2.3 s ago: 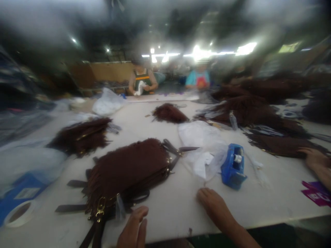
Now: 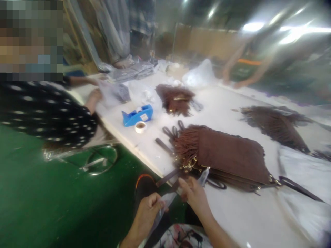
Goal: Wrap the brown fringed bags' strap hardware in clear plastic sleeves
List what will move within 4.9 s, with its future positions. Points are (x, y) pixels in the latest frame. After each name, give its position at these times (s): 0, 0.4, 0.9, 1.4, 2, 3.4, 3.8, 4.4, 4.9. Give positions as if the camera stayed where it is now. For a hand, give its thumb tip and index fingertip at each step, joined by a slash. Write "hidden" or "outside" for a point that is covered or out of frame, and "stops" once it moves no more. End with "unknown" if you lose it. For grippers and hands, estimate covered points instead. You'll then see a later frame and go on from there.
brown fringed bag: (223, 152) (225, 154) (228, 156) (227, 155) (227, 154) (227, 155) (229, 154) (230, 154) (226, 154)
clear plastic sleeve: (163, 208) (147, 214) (152, 220) (154, 218) (162, 211) (175, 204) (190, 188) (193, 186) (193, 182)
left hand: (165, 200)/(165, 208) (151, 204)/(150, 213) (157, 209)/(154, 217) (159, 206)/(157, 216) (166, 205)/(164, 210) (179, 196)/(176, 201) (194, 180)/(193, 182) (198, 171)/(194, 172) (194, 176)/(193, 179)
right hand: (182, 179)/(184, 179) (177, 179)/(178, 181) (172, 183)/(172, 179) (173, 184)/(175, 183) (174, 184)/(176, 183) (194, 170)/(190, 174) (199, 174)/(194, 177) (198, 179)/(194, 184) (201, 174)/(196, 179)

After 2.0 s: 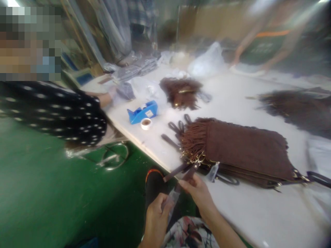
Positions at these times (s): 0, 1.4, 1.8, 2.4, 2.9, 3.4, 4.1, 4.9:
clear plastic sleeve: (170, 205) (183, 199) (197, 184) (201, 181) (200, 178) (200, 175) (203, 173) (199, 177)
left hand: (174, 200)/(172, 204) (186, 192)/(184, 196) (202, 176)/(201, 177) (205, 166)/(202, 167) (202, 171)/(201, 175) (200, 170)/(199, 174) (202, 167)/(204, 170) (206, 164)/(208, 164)
right hand: (180, 180)/(183, 179) (201, 165)/(197, 169) (207, 170)/(202, 173) (206, 175)/(202, 179) (209, 169)/(205, 174) (207, 171)/(204, 175) unknown

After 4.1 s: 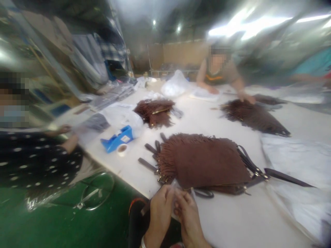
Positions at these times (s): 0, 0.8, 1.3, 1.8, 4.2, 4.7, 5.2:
clear plastic sleeve: (174, 196) (170, 202) (171, 209) (177, 196) hidden hidden (170, 219)
left hand: (172, 190)/(175, 192) (173, 187)/(177, 185) (173, 194)/(171, 196) (173, 194)/(174, 196) unknown

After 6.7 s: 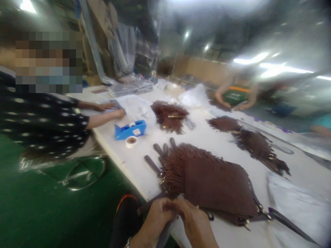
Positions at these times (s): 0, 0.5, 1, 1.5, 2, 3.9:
clear plastic sleeve: (167, 229) (167, 230) (170, 224) (174, 209) (176, 209) (164, 241)
left hand: (176, 216)/(178, 209) (178, 207)/(177, 211) (175, 205)/(176, 212) (176, 204)/(176, 210) (176, 207)/(180, 207) (179, 204)/(179, 210)
right hand: (185, 212)/(173, 198) (184, 209)/(177, 189) (184, 211)/(179, 193) (185, 211)/(175, 198) (184, 209)/(178, 205) (183, 213)/(177, 209)

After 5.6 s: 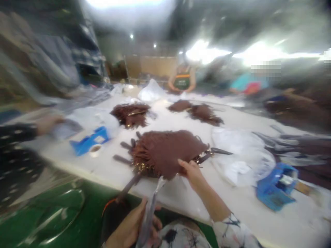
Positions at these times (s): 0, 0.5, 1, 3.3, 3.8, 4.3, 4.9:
brown fringed bag: (173, 152) (225, 137) hidden hidden hidden hidden hidden
clear plastic sleeve: (151, 210) (217, 173) hidden hidden hidden hidden hidden
clear plastic sleeve: hidden hidden hidden (244, 186) (245, 196) (246, 208) (198, 195)
right hand: (177, 162)/(178, 162) (242, 127)/(237, 130) (212, 141)/(211, 142) (249, 192)/(249, 182) (249, 201)/(249, 194) (251, 209)/(245, 210) (204, 187)/(205, 201)

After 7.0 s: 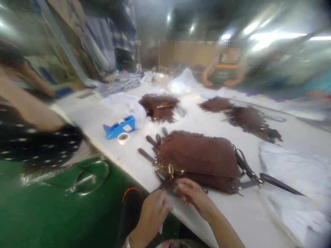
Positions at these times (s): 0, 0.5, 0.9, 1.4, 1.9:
clear plastic sleeve: (162, 220) (165, 216) (161, 220) (162, 220) (169, 206)
left hand: (169, 203)/(165, 207) (171, 202)/(169, 204) (170, 203)/(166, 206) (169, 203)/(166, 206) (173, 197)/(171, 196)
right hand: (181, 184)/(178, 185) (176, 179)/(174, 182) stops

